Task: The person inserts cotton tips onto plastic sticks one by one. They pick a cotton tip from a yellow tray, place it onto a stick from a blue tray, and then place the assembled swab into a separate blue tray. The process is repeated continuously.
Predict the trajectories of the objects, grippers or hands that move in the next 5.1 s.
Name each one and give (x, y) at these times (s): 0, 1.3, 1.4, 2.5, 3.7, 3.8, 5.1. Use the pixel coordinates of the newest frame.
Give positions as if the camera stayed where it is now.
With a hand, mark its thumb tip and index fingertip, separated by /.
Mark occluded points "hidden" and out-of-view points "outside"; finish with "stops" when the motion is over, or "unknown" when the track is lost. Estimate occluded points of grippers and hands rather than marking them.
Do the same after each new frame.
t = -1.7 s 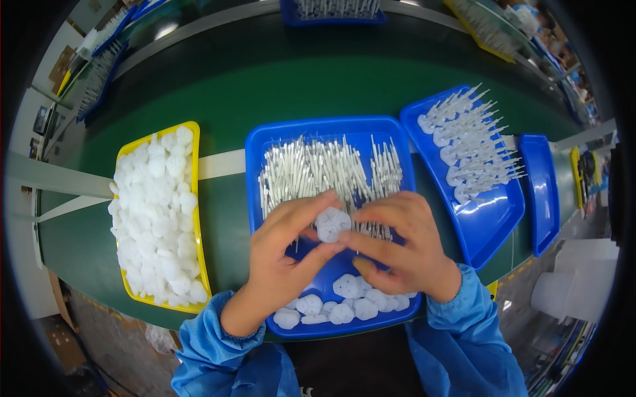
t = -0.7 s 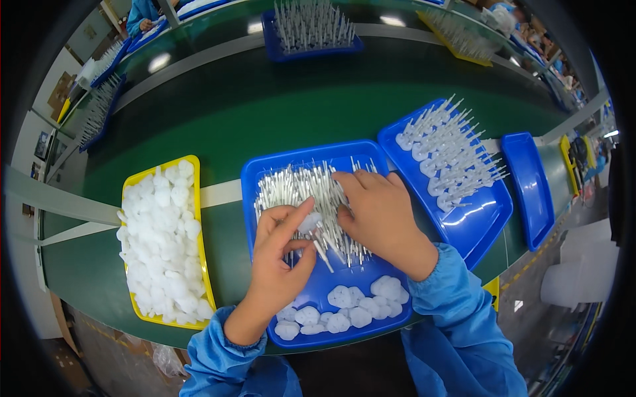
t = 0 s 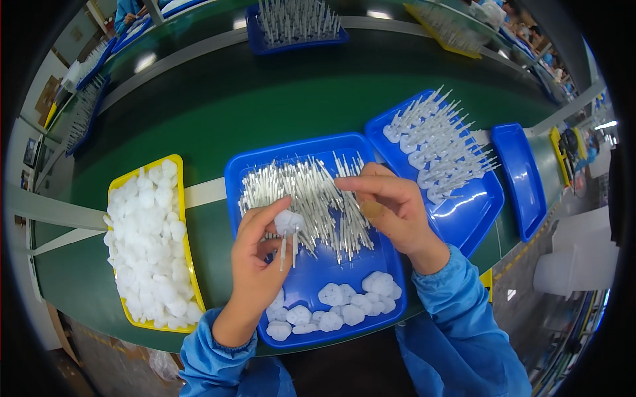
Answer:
white plastic flower-shaped disc: (289, 222) (266, 217) (266, 216) (286, 215) (296, 224) (295, 224) (301, 225)
left hand: (291, 239)/(285, 198) (270, 233)/(265, 195) (270, 233)/(265, 195) (288, 236)/(281, 195) (292, 244)/(293, 205) (291, 243)/(292, 205) (294, 241)/(303, 212)
right hand: (358, 210)/(336, 182) (511, 190)/(550, 146) (511, 190)/(553, 148) (407, 232)/(392, 208) (333, 233)/(320, 221) (334, 234)/(321, 221) (314, 237)/(320, 235)

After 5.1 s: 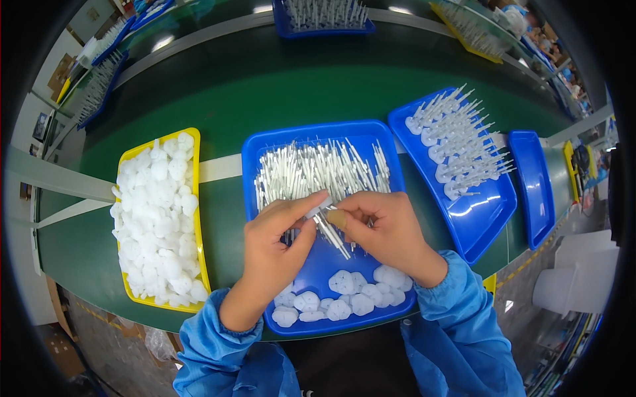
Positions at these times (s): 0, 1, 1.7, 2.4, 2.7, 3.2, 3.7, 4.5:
white plastic flower-shaped disc: (318, 207) (324, 218) (322, 216) (330, 219) (343, 257) (334, 254) (332, 264) hidden
left hand: (310, 224)/(322, 194) (316, 231)/(328, 199) (329, 231)/(320, 193) (331, 237)/(331, 196) (320, 273)/(323, 231) (311, 272)/(327, 240) (318, 258)/(322, 252) (287, 266)/(296, 260)
right hand: (330, 221)/(337, 220) (334, 219)/(342, 218) (359, 225)/(332, 206) (363, 221)/(355, 199) (355, 258)/(349, 242) (352, 257)/(351, 250) (342, 262)/(342, 255) (490, 203)/(492, 200)

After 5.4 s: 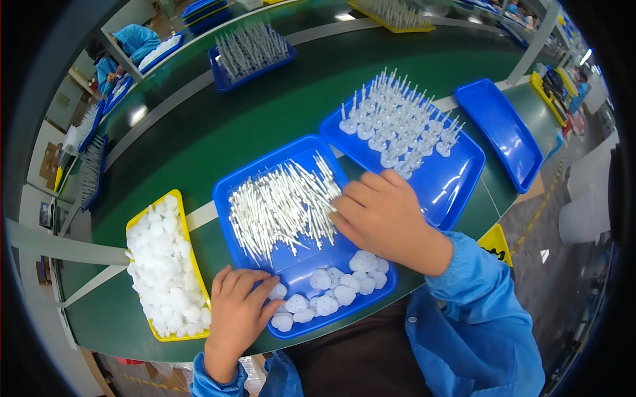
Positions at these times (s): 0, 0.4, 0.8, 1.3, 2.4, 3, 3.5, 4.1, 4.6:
white plastic flower-shaped disc: (276, 291) (270, 263) (276, 228) (278, 223) (262, 220) (268, 223) (276, 227) (280, 234) (277, 242)
thin white stick: hidden hidden hidden (298, 224) (286, 224) (296, 225) (304, 222) (307, 230) (307, 237)
left hand: (277, 303)/(276, 282) (269, 268)/(263, 253) (278, 231)/(274, 213) (279, 232)/(272, 208) (267, 229)/(260, 205) (270, 230)/(263, 209) (279, 238)/(272, 213) (281, 244)/(276, 221) (279, 248)/(276, 230)
right hand: (337, 216)/(343, 211) (326, 205)/(334, 202) (329, 218)/(330, 210) (306, 229)/(291, 219) (295, 233)/(286, 221) (296, 231)/(289, 219) (289, 228)/(289, 218) (296, 237)/(294, 231) (291, 247)/(288, 235)

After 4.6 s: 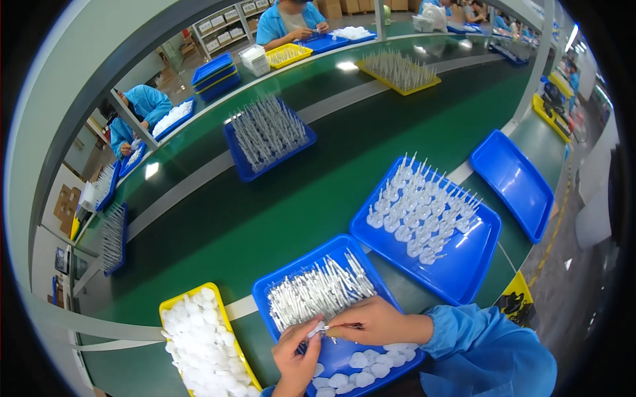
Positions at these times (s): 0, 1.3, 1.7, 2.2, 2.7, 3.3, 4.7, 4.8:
thin white stick: (344, 326) (345, 328) (342, 323) hidden hidden (331, 318) hidden hidden
right hand: (331, 335)/(327, 325) (332, 337)/(329, 332) (331, 331)/(331, 333) (328, 332)/(328, 330) (328, 330)/(330, 328) (333, 323)/(330, 318) (351, 331)/(326, 332) (350, 327)/(326, 325)

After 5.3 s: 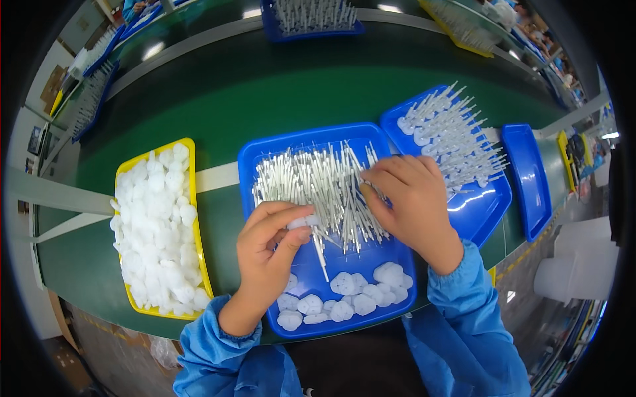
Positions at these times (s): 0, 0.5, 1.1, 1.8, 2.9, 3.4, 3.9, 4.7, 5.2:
white plastic flower-shaped disc: (303, 222) (304, 213) (305, 210) (311, 211) (322, 216) (321, 222) (325, 224) (334, 226) (307, 222)
thin white stick: (320, 256) (319, 249) (326, 243) (328, 239) hidden hidden hidden hidden (313, 255)
thin white stick: hidden hidden (346, 226) (347, 221) (343, 218) hidden hidden hidden (295, 257)
left hand: (306, 232)/(308, 208) (302, 223)/(300, 192) (305, 223)/(302, 193) (309, 224)/(312, 198) (323, 237)/(315, 201) (325, 240)/(319, 204) (325, 239)/(324, 206) (326, 244)/(334, 216) (297, 219)/(307, 204)
right hand: (372, 191)/(369, 183) (363, 228)/(353, 225) (340, 230)/(333, 219) (335, 224)/(337, 218) (338, 228)/(338, 213) (357, 233)/(337, 218) (355, 242)/(334, 224) (386, 204)/(375, 187) (332, 171)/(350, 167)

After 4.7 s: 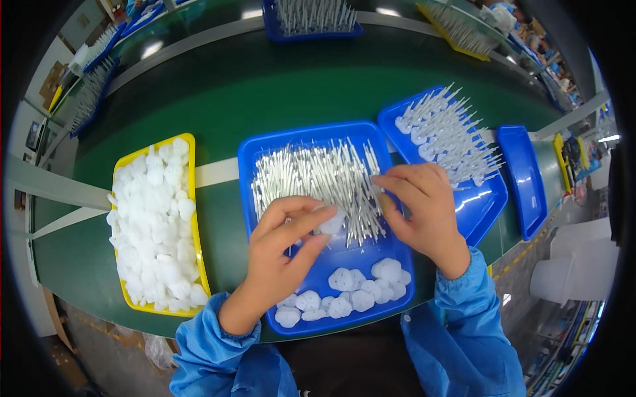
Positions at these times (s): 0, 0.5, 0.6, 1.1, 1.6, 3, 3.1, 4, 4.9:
white plastic flower-shaped disc: (331, 220) (304, 217) (300, 214) (300, 209) (301, 205) (304, 204) (305, 204) (317, 218) (316, 218)
thin white stick: hidden (310, 250) (309, 244) (309, 237) (320, 240) (328, 234) (326, 237) (339, 245) hidden
thin white stick: hidden (292, 251) (291, 248) (294, 237) (302, 241) (324, 228) (325, 230) (339, 240) hidden
thin white stick: hidden hidden hidden (365, 186) (343, 218) (336, 213) (337, 213) (351, 222) hidden
left hand: (323, 238)/(331, 210) (294, 213)/(304, 198) (291, 213)/(300, 193) (305, 223)/(305, 183) (301, 221)/(298, 185) (301, 221)/(307, 190) (302, 221)/(307, 190) (307, 233)/(320, 201) (323, 236)/(318, 197)
right hand: (382, 199)/(371, 182) (329, 168)/(346, 165) (328, 168)/(342, 167) (354, 198)/(358, 187) (341, 224)/(332, 208) (336, 225)/(334, 210) (335, 224)/(335, 210) (336, 220)/(339, 218) (343, 224)/(341, 205)

